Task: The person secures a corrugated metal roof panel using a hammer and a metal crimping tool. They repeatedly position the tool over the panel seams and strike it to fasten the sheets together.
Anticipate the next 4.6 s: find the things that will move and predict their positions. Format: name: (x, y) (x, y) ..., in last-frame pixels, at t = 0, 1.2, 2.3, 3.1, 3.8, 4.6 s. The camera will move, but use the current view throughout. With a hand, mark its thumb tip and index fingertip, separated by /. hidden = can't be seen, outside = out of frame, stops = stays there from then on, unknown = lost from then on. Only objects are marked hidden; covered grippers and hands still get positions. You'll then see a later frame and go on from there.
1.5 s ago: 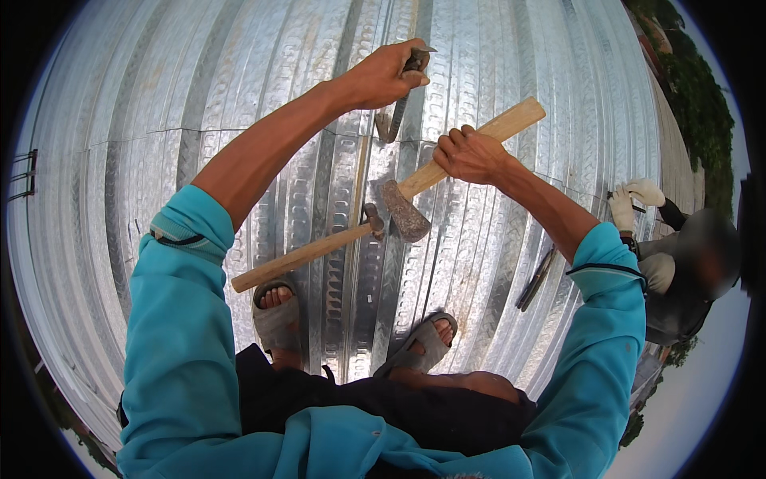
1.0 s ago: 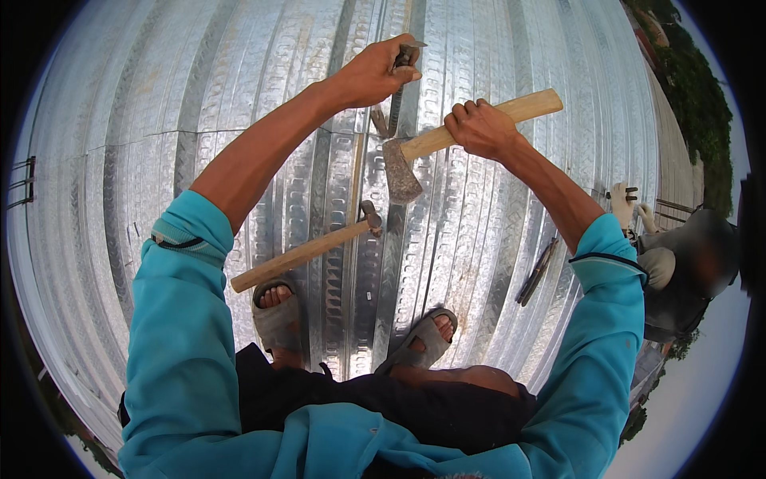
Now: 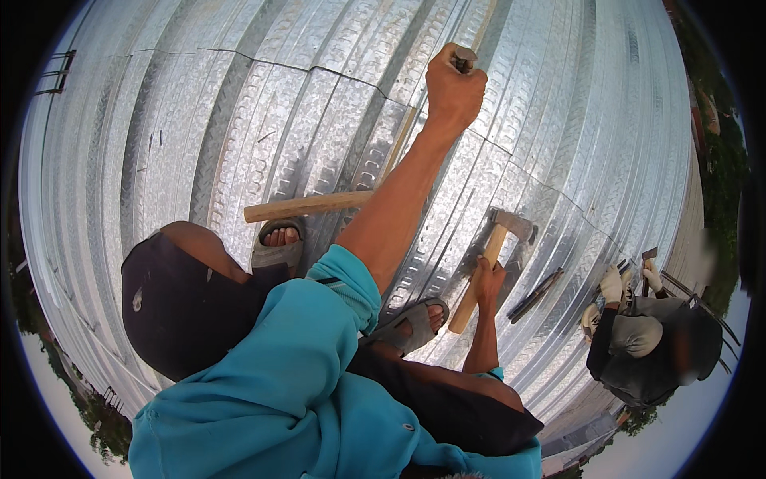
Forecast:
metal pry bar: (462, 63) (479, 110) (489, 119) (468, 100) (449, 88) (457, 78)
wooden-handled hatchet: (490, 257) (496, 344) (491, 265) (509, 222) (466, 149) (492, 126)
left hand: (484, 75)/(474, 72) (501, 95)/(498, 91) (563, 101)/(526, 86) (541, 97)/(498, 93) (515, 67)/(483, 73) (512, 51)/(482, 59)
right hand: (483, 259)/(481, 267) (485, 85)/(472, 101) (481, 268)/(505, 261) (507, 226)/(520, 211) (468, 152)/(469, 138) (491, 133)/(492, 117)

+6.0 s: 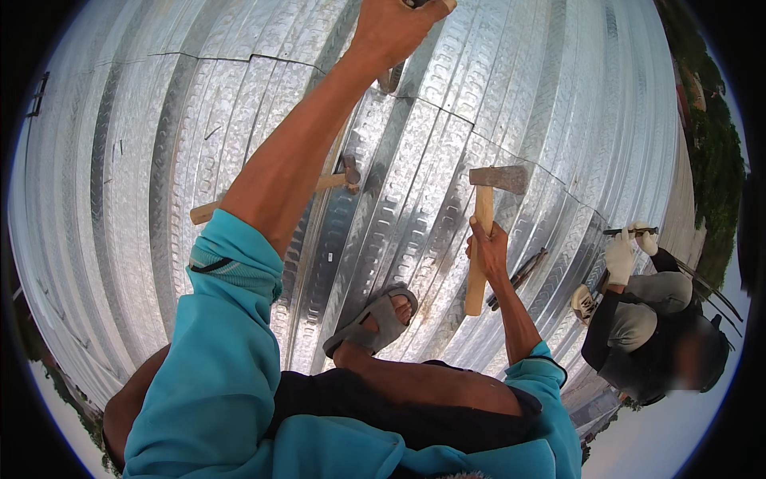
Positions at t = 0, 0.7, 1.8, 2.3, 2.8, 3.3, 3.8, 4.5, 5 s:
metal pry bar: (394, 72) (431, 105) (411, 8) (390, 14) (385, 18) outside (449, 87) (432, 61) (447, 22)
wooden-handled hatchet: (482, 228) (466, 284) stops
left hand: outside/(431, 4) (447, 24)/(438, 33) outside outside outside outside (448, 38)/(437, 21) (455, 16)/(439, 2) (470, 34)/(466, 21)
right hand: (472, 216)/(473, 229) (422, 10)/(411, 10) outside outside (379, 7)/(371, 12) outside (388, 4)/(382, 18) outside/(387, 5) outside/(408, 5)

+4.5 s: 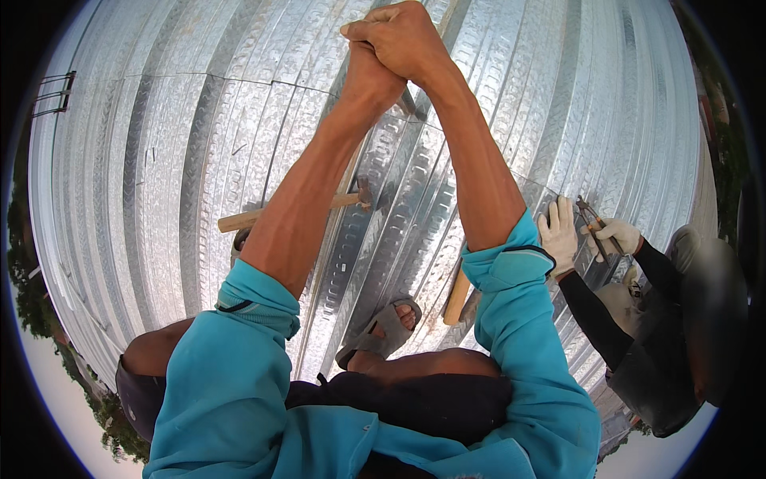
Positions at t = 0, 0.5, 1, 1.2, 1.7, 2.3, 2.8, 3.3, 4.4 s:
metal pry bar: (407, 101) (418, 64) (413, 81) (412, 88) (416, 71) (400, 92) (428, 83) (430, 101) (424, 142)
left hand: (428, 56)/(415, 42) (442, 73)/(439, 59) (450, 50)/(447, 37) (453, 87)/(447, 74) (457, 14)/(417, 40) (467, 57)/(443, 53) (433, 88)/(422, 92) (444, 98)/(440, 83) (459, 98)/(456, 80)
right hand: (356, 46)/(367, 51) (370, 42)/(382, 52) (393, 18)/(402, 37) (400, 75)/(408, 89) (488, 234)/(500, 227) (467, 54)/(487, 45) (396, 56)/(401, 72) (397, 83)/(408, 103) (441, 51)/(437, 69)

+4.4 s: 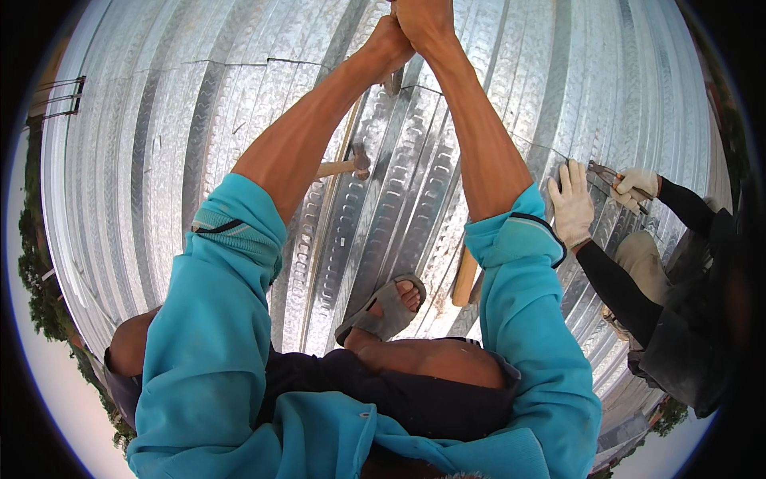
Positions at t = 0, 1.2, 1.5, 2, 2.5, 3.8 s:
metal pry bar: (394, 77) (440, 66) (449, 64) (423, 56) (393, 49) (347, 18)
wooden-handled hatchet: (466, 273) (466, 273) (466, 273) (466, 273) (466, 273) (290, 160)
left hand: (428, 36)/(424, 23) (458, 19)/(454, 22) (430, 35)/(428, 37) (435, 33)/(431, 34) (427, 51)/(424, 60) outside
right hand: outside outside/(468, 10) (415, 17)/(425, 42) outside/(431, 23) (418, 46)/(424, 68) (322, 199)/(348, 167)

